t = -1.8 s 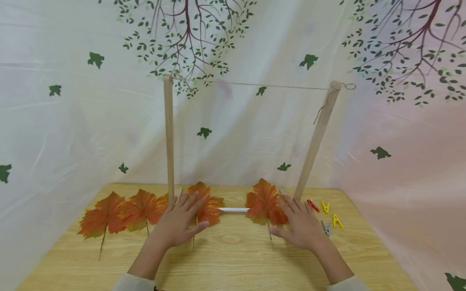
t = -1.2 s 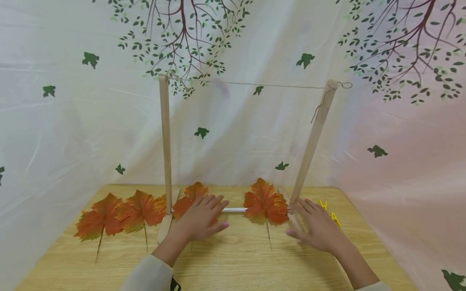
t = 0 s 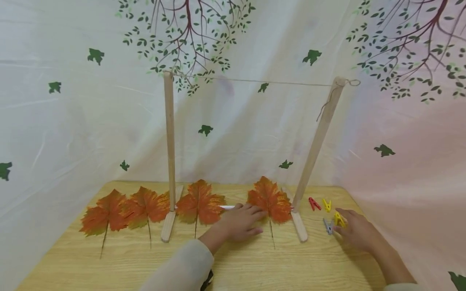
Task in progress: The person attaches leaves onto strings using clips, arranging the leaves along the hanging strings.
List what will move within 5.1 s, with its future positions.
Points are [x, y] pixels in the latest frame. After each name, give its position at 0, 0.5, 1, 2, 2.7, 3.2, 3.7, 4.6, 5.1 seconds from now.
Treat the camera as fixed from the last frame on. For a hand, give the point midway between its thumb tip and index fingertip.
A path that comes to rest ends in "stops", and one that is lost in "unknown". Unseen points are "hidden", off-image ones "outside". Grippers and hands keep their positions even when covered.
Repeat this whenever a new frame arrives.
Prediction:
orange maple leaf: [269, 200] [269, 200] [269, 200] [267, 200] [266, 198] [266, 194] [272, 184] [270, 188] [278, 170]
yellow clothespin: [339, 219] [339, 220] [340, 221] [338, 222] [336, 223] [337, 211] [333, 194] [329, 161] [323, 135]
left hand: [266, 221] [276, 229] [276, 234] [277, 235] [279, 231] [284, 219] [287, 204] [289, 169] [287, 149]
right hand: [334, 218] [336, 221] [336, 223] [336, 226] [334, 225] [335, 214] [331, 196] [326, 163] [322, 138]

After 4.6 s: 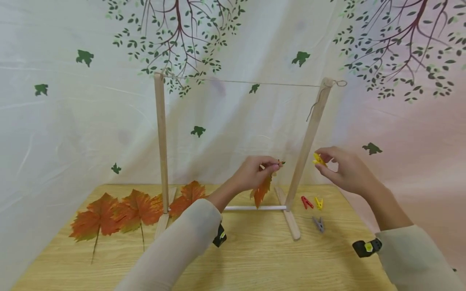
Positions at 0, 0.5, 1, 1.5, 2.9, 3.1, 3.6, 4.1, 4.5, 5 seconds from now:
orange maple leaf: [262, 188] [269, 169] [270, 159] [272, 154] [291, 145] [293, 144] [294, 142] stops
yellow clothespin: [318, 160] [312, 134] [315, 99] [309, 74] [307, 74] [306, 76] [306, 77] stops
left hand: [281, 168] [278, 148] [277, 131] [281, 119] [301, 105] [302, 104] [301, 101] [302, 99] [301, 97] [299, 97]
right hand: [316, 162] [311, 137] [315, 101] [309, 71] [308, 68] [308, 70] [307, 71] stops

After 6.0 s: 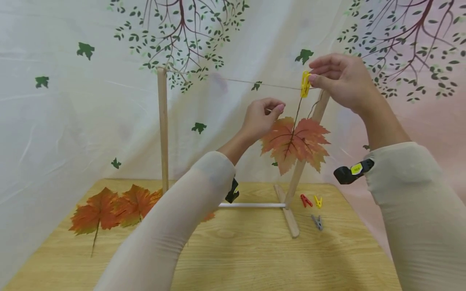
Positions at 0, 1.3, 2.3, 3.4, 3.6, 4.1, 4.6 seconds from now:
orange maple leaf: [208, 216] [208, 216] [208, 216] [208, 216] [208, 216] [201, 194] [200, 195]
left hand: [285, 107] [223, 163] [201, 210] [191, 229] [193, 229] [195, 231] [197, 231]
right hand: [309, 74] [351, 97] [337, 176] [315, 214] stops

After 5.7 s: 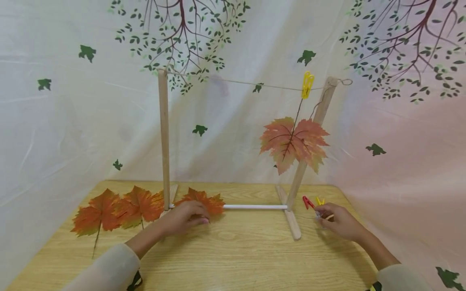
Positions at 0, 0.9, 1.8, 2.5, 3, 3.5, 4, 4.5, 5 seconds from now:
orange maple leaf: [202, 200] [214, 192] [218, 183] [231, 174] [244, 162] [251, 156] [261, 150] [265, 147] [269, 143]
gray clothespin: [318, 214] [301, 208] [277, 194] [273, 169] [278, 140] [284, 112] [289, 93] [287, 76] [285, 70]
left hand: [210, 222] [213, 192] [224, 167] [236, 147] [248, 131] [255, 122] [265, 116] [273, 113] [276, 108]
right hand: [316, 214] [297, 209] [274, 194] [271, 170] [277, 138] [285, 108] [290, 88] [290, 69] [288, 63]

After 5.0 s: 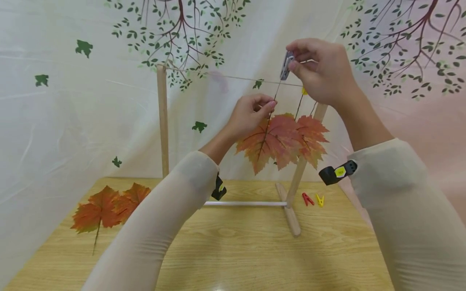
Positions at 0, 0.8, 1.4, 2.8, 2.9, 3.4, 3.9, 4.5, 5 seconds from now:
gray clothespin: [286, 66] [284, 70] [281, 74] [281, 76] [281, 75] [281, 78] stops
left hand: [277, 105] [278, 104] [279, 101] [280, 99] [280, 99] [280, 97] [281, 96] [279, 96] [278, 99]
right hand: [289, 59] [287, 61] [283, 65] [284, 66] [283, 66] stops

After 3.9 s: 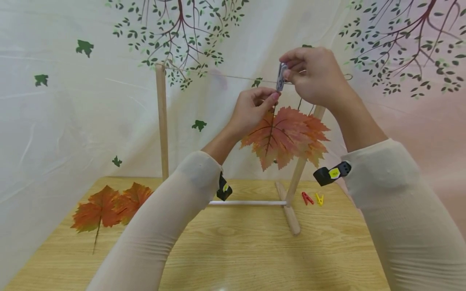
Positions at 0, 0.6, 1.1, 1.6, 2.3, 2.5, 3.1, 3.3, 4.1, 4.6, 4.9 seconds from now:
left hand: [280, 95] [278, 95] [277, 98] [275, 100] [255, 102] [246, 107] [223, 128] [215, 136] [186, 166] [168, 182] [159, 192]
right hand: [282, 67] [281, 66] [280, 68] [282, 70] [301, 60] [317, 57] [355, 69] [362, 81] [349, 131] [334, 159] [326, 171]

